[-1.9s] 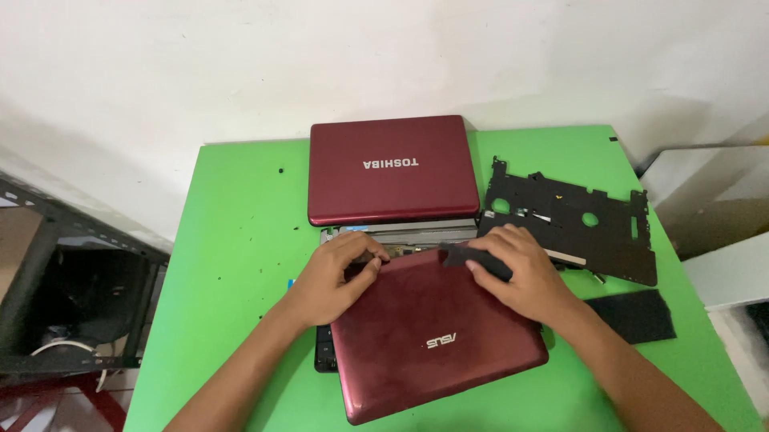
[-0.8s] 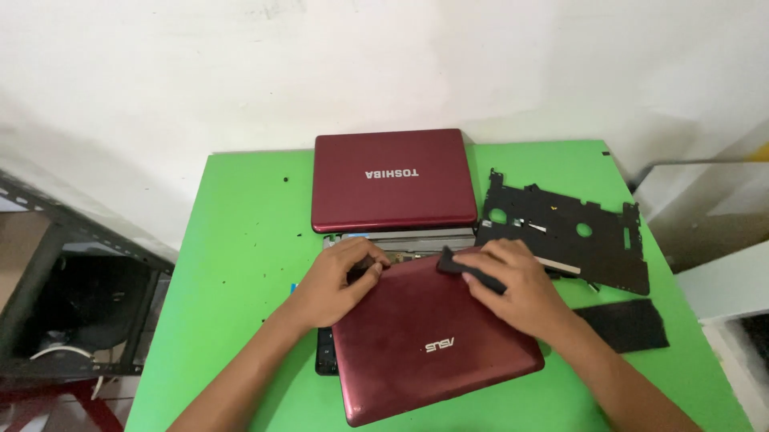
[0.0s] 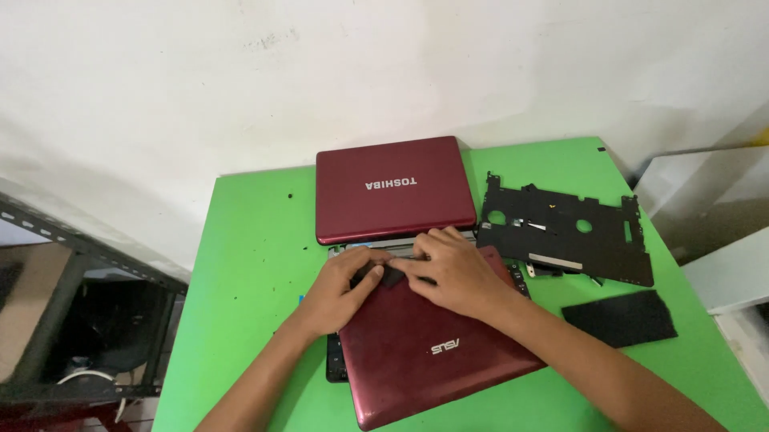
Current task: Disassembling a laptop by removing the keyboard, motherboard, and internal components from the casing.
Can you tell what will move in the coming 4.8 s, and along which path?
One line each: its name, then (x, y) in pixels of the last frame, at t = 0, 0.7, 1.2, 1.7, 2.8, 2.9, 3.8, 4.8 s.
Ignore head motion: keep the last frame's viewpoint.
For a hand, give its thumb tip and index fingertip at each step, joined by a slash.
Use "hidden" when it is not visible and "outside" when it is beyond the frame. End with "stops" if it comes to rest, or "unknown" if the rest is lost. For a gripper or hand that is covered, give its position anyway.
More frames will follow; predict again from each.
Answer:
folded black sanding pad: (394, 274) (380, 292) (377, 289) (368, 325) (392, 275) (392, 276) (404, 312) (384, 311)
left hand: (382, 266)/(394, 263) (367, 257)/(391, 267) (371, 258)/(395, 262) (374, 262)/(391, 267) (373, 259)/(392, 260) (373, 258)/(392, 260) (388, 279)/(390, 269) (384, 274)/(392, 270)
right hand: (406, 270)/(404, 272) (391, 295)/(386, 284) (394, 301)/(383, 288) (393, 327)/(373, 308) (412, 281)/(399, 272) (413, 288)/(399, 274) (422, 315)/(421, 307) (413, 318)/(411, 320)

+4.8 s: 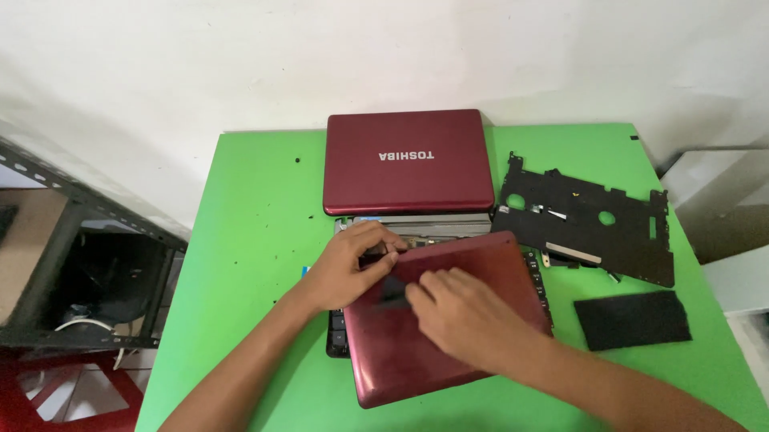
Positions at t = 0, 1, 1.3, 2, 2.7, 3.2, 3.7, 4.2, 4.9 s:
maroon ASUS laptop: (442, 318) (440, 317) (443, 318) (452, 310) (463, 284) (449, 273) (440, 272) (425, 238) (429, 243)
folded black sanding pad: (392, 292) (410, 336) (488, 251) (535, 216) (602, 208) (496, 365) (492, 355) (523, 359) (588, 290)
black laptop keyboard: (336, 332) (336, 332) (336, 332) (336, 332) (336, 332) (336, 332) (336, 332) (336, 332) (451, 280)
left hand: (396, 253)/(404, 250) (394, 254)/(402, 250) (393, 251)/(400, 251) (400, 379)/(433, 348) (407, 305)/(398, 279) (407, 304)/(396, 274) (384, 218)/(383, 204) (354, 140)/(355, 151) (327, 220)/(319, 200)
right hand: (422, 302)/(420, 303) (432, 341)/(423, 328) (490, 262)/(482, 242) (528, 220)/(538, 217) (602, 208)/(613, 215) (485, 352)/(483, 331) (494, 336)/(479, 317) (516, 364)/(489, 334) (548, 293)/(554, 303)

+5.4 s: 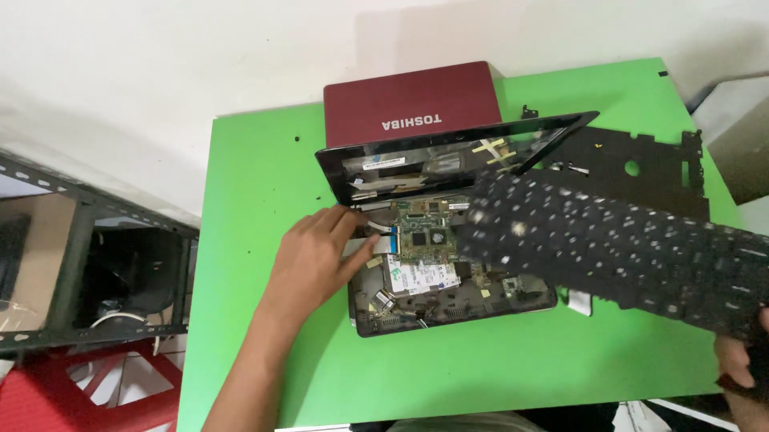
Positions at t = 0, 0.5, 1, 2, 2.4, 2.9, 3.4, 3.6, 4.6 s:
folded black sanding pad: (751, 378) (735, 361) (714, 339) (468, 267) (467, 261) (658, 236) (630, 250) (542, 293) (468, 297)
black laptop keyboard: (619, 250) (613, 243) (605, 233) (608, 242) stops
motherboard with ribbon cable: (425, 233) (435, 239) (426, 248) (336, 288) (295, 297) (305, 296) (311, 278) (292, 284) (298, 280)
hard drive with white label: (423, 275) (423, 275) (423, 275) (427, 272) (438, 269) (608, 211) (595, 216) stops
small black connector cable: (422, 320) (422, 320) (422, 320) (422, 320) (422, 320) (422, 320) (422, 320) (422, 320) (427, 291)
left hand: (375, 237)/(362, 228) (423, 276)/(413, 226) (420, 285)/(410, 212) (326, 327)/(300, 253) (299, 332)/(246, 280) (313, 329)/(255, 294) (329, 311)/(276, 267) (307, 317)/(254, 280) (355, 310)/(335, 281)

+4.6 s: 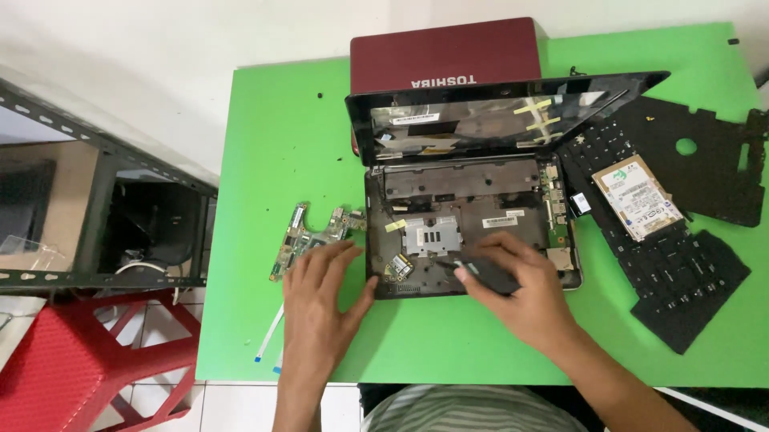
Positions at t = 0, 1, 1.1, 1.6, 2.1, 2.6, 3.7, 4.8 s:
maroon ASUS laptop: (469, 180) (469, 180) (469, 180) (469, 180) (469, 180) (469, 180) (469, 180) (456, 190)
folded black sanding pad: (489, 275) (676, 238) (678, 238) (690, 236) (757, 242) outside (616, 245) (573, 278)
motherboard with ribbon cable: (315, 244) (264, 245) (265, 235) (393, 252) (569, 285) (692, 156) (658, 171) (658, 171)
small black connector cable: (447, 265) (623, 195) (623, 195) (623, 195) (623, 195) hidden hidden hidden
left hand: (370, 279)/(351, 248) (286, 281)/(210, 231) (289, 272)/(215, 221) (398, 311)/(347, 227) (573, 347)/(540, 233) (731, 199)/(659, 112) (392, 188)/(394, 180) (379, 208)/(385, 195)
right hand: (463, 273)/(466, 259) (638, 235)/(661, 219) (641, 233)/(661, 219) (652, 230)/(664, 218) (708, 229)/(697, 226) (729, 228)/(708, 232) (610, 253)/(611, 223) (553, 278)/(546, 253)

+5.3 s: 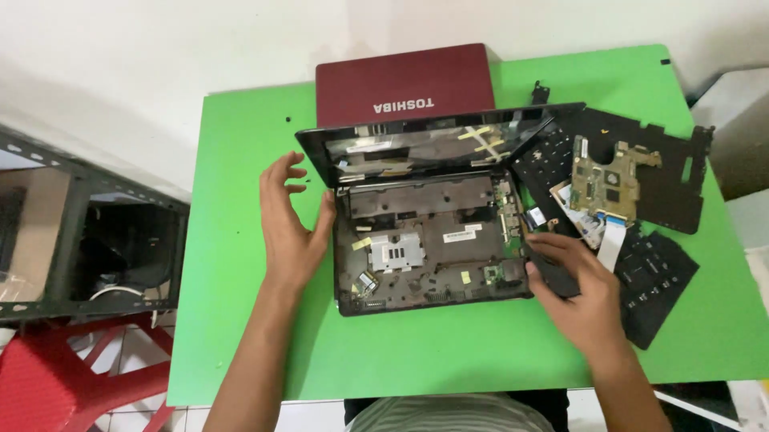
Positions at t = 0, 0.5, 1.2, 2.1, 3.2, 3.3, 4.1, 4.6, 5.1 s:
folded black sanding pad: (553, 272) (530, 274) (533, 268) (531, 273) (535, 279) (535, 281) (532, 282) stops
left hand: (325, 193)/(296, 157) (341, 180)/(332, 176) (332, 183)/(332, 175) (336, 189)/(334, 181) (330, 186)/(332, 181) (328, 179)/(323, 204) (327, 166)/(305, 201) (322, 186)/(313, 158) (358, 225)/(353, 222)
right hand: (530, 269)/(530, 247) (501, 290)/(515, 239) (503, 281)/(523, 221) (506, 290)/(522, 244) (509, 294)/(518, 253) (508, 294)/(517, 255) (508, 291)/(511, 261) stops

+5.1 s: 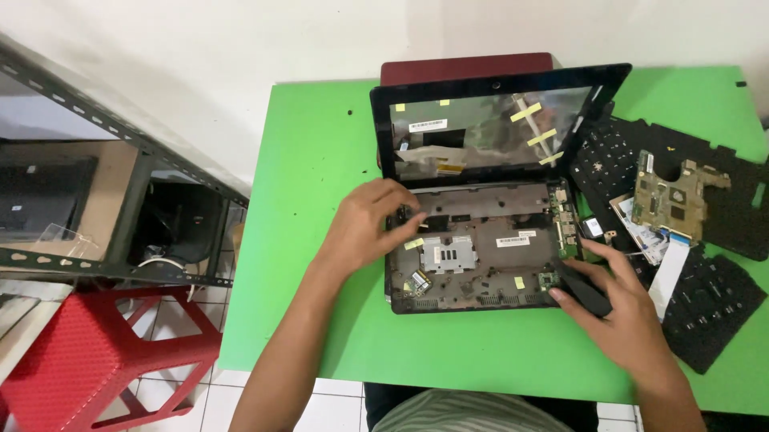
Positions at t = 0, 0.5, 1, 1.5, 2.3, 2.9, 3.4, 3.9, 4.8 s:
maroon ASUS laptop: (481, 194) (479, 195) (480, 201) (479, 220) (496, 241) (494, 249) (492, 254) (490, 255) (517, 242)
folded black sanding pad: (582, 289) (582, 289) (581, 293) (580, 299) (579, 301) (648, 352) (644, 306) (615, 291) (635, 288)
left hand: (423, 213)/(416, 211) (386, 152)/(386, 123) (395, 125)/(447, 92) (420, 153)/(456, 137) (441, 276)/(462, 264) (451, 314)/(468, 300) (430, 283)/(435, 272) (404, 192)/(398, 189) (450, 194)/(427, 153)
right hand: (560, 296)/(564, 265) (558, 298)/(564, 266) (549, 312)/(564, 268) (549, 316)/(562, 275) (550, 318)/(565, 276) (616, 363)/(600, 308) (613, 314)/(615, 301) (587, 302)/(596, 295) (596, 294)/(616, 332)

